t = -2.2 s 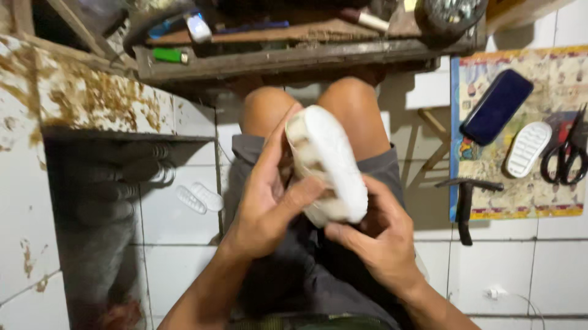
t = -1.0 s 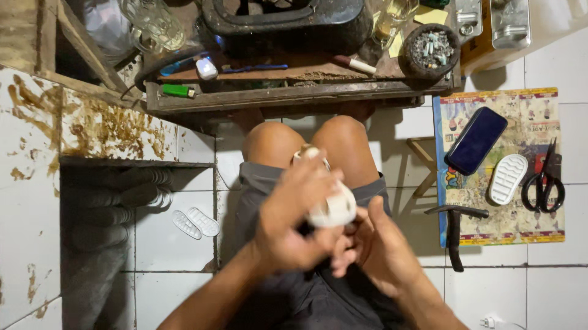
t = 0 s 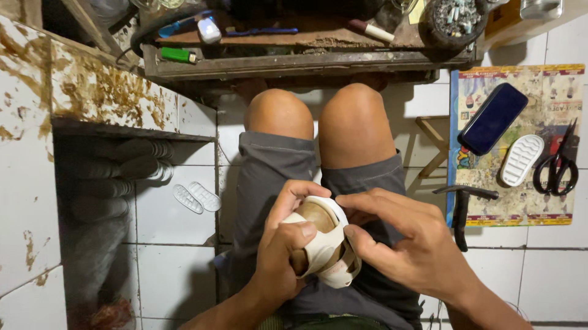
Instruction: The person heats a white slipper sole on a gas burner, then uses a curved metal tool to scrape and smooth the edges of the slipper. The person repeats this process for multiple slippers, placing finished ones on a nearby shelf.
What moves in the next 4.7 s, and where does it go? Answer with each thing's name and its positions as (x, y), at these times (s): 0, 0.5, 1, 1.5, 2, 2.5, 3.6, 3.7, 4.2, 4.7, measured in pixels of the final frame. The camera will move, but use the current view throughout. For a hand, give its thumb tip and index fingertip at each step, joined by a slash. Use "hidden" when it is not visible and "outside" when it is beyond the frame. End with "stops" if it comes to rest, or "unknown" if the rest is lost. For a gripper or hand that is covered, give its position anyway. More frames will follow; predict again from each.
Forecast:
cream sandal with white sole on a wooden last: (322, 241) (324, 242) (325, 231) (385, 247) (362, 223) (333, 211) (329, 208) (331, 208) (333, 208) (336, 208)
curved metal cobbler's hammer with black handle: (462, 206) (462, 206) (462, 206) (462, 206) (462, 206) (464, 218) (428, 225) (434, 225) (438, 256) (427, 266)
left hand: (305, 230)/(322, 196) (320, 246)/(328, 207) (333, 240)/(329, 197) (338, 208)/(356, 205) (378, 256)/(353, 178) (319, 192)/(331, 166) (330, 197)/(343, 175) (326, 196)/(342, 173) (319, 179)/(337, 163) (309, 168)/(330, 157)
right hand: (353, 232)/(344, 202) (356, 235)/(349, 210) (362, 245)/(358, 211) (430, 268)/(387, 194) (396, 228)/(400, 185) (449, 202)/(453, 186) (382, 229)/(368, 213) (384, 239)/(368, 222) (400, 256)/(381, 237) (413, 268)/(386, 246)

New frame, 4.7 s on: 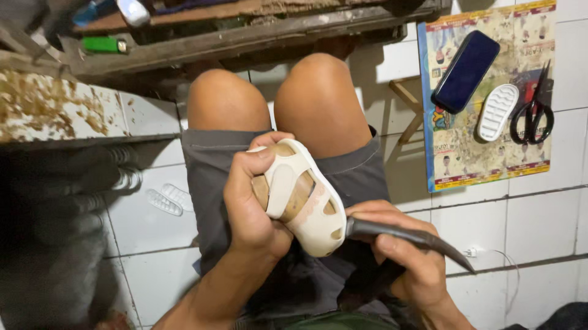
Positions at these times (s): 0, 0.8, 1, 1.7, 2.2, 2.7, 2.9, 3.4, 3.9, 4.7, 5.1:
cream sandal with white sole on a wooden last: (300, 197) (317, 230) (316, 215) (300, 215) (301, 208) (298, 202) (296, 198) (295, 192) (292, 188) (298, 198) (299, 194)
curved metal cobbler's hammer with black handle: (404, 244) (419, 207) (413, 177) (392, 145) (408, 205) (410, 219) (411, 229) (408, 238) (400, 209) (408, 186) (404, 161)
left hand: (261, 157)/(286, 140) (334, 264)/(323, 209) (332, 243)/(319, 197) (308, 204)/(313, 185) (296, 183)/(312, 179) (296, 175)/(313, 173) (290, 164)/(314, 178) (294, 168)/(311, 164) (300, 172)/(311, 172) (304, 175)/(317, 169) (312, 189)/(315, 176)
right hand: (389, 249)/(361, 228) (407, 203)/(367, 201) (392, 191)/(357, 191) (360, 173)/(333, 167) (368, 226)/(348, 210) (375, 233)/(352, 219) (381, 239)/(356, 227) (362, 242)/(348, 221) (361, 220)/(345, 202) (358, 195)/(345, 176) (371, 180)/(347, 173)

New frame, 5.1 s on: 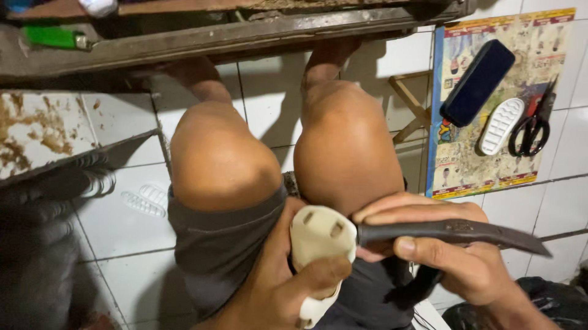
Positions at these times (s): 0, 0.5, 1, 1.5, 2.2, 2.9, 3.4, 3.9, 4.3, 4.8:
cream sandal with white sole on a wooden last: (322, 257) (326, 256) (346, 256) (353, 260) (312, 282) (287, 211) (290, 224) (310, 227) (311, 269) (311, 254)
curved metal cobbler's hammer with black handle: (447, 236) (465, 262) (491, 230) (481, 215) (481, 264) (440, 296) (440, 274) (449, 258) (454, 273) (439, 247)
left hand: (341, 262)/(335, 227) (350, 251)/(338, 218) (366, 278)/(344, 237) (366, 285)/(347, 230) outside/(264, 175) (308, 206)/(249, 158) (326, 228)/(254, 177) (345, 239)/(287, 186) (303, 255)/(308, 195) (327, 249)/(326, 208)
right hand: (405, 247)/(374, 229) (390, 256)/(366, 229) (429, 260)/(394, 244) (409, 257)/(378, 238) (453, 250)/(405, 226) (387, 265)/(368, 232) (396, 264)/(364, 240) (389, 259)/(367, 235) (411, 269)/(372, 241) (380, 258)/(357, 239)

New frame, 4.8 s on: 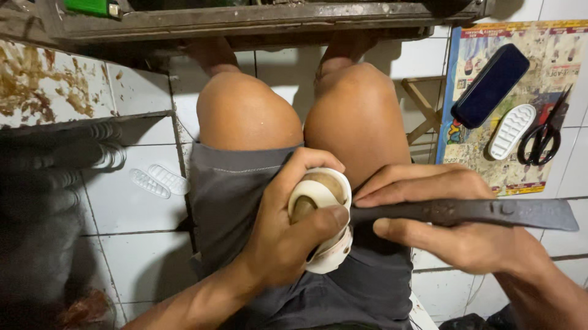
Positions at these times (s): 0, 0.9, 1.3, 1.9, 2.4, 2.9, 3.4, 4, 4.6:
cream sandal with white sole on a wooden last: (321, 218) (318, 218) (320, 221) (324, 215) (394, 232) (407, 233) (389, 273) (440, 248) (429, 172)
curved metal cobbler's hammer with black handle: (450, 213) (452, 228) (443, 232) (466, 204) (445, 168) (456, 169) stops
left hand: (338, 213)/(339, 177) (330, 208)/(337, 170) (337, 225)/(335, 180) (354, 253)/(351, 182) (425, 306)/(401, 182) (453, 299)/(423, 169) (415, 326)/(423, 247) (424, 210)/(402, 127) (423, 205)/(444, 139)
right hand: (387, 230)/(366, 214) (383, 244)/(356, 223) (390, 238)/(372, 214) (412, 221)/(382, 202) (440, 154)/(455, 139) (397, 270)/(443, 229) (383, 315)/(395, 208) (394, 274)/(465, 295) (433, 188)/(449, 123)

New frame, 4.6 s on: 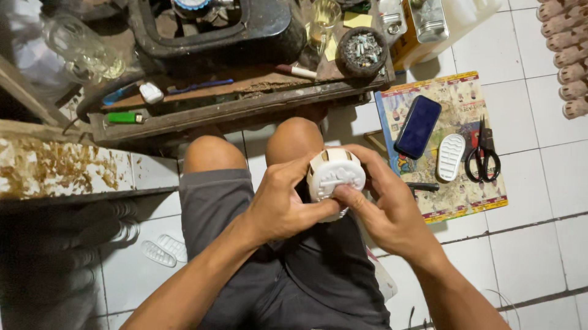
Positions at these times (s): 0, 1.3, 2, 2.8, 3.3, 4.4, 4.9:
cream sandal with white sole on a wooden last: (335, 182) (348, 224) (349, 231) (406, 200) (461, 190) (491, 157) (298, 175)
left hand: (337, 205)/(338, 159) (352, 228)/(363, 198) (367, 246)/(324, 193) (373, 218)/(347, 169) (362, 219)/(365, 201) (366, 214)/(371, 199) (306, 192)/(290, 144)
right hand: (340, 191)/(340, 150) (370, 244)/(361, 186) (339, 251)/(378, 234) (407, 224)/(426, 213) (451, 197)/(469, 200) (497, 185)/(473, 168) (328, 232)/(347, 176)

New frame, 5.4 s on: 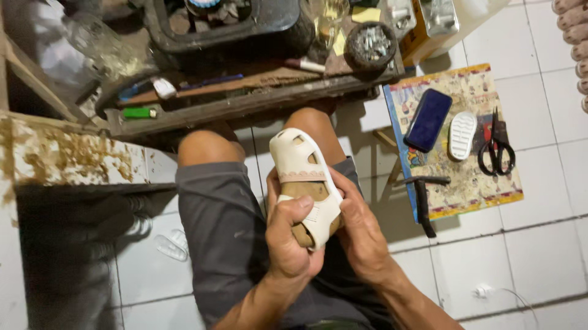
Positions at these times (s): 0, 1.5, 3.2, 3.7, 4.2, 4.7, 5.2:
cream sandal with white sole on a wooden last: (305, 188) (334, 252) outside outside hidden hidden hidden
cream sandal upper on a wooden last: hidden hidden outside outside hidden (216, 186) hidden
left hand: (301, 203)/(297, 160) (350, 288)/(334, 221) outside outside unknown
right hand: (348, 201)/(322, 170) (344, 297)/(334, 202) unknown

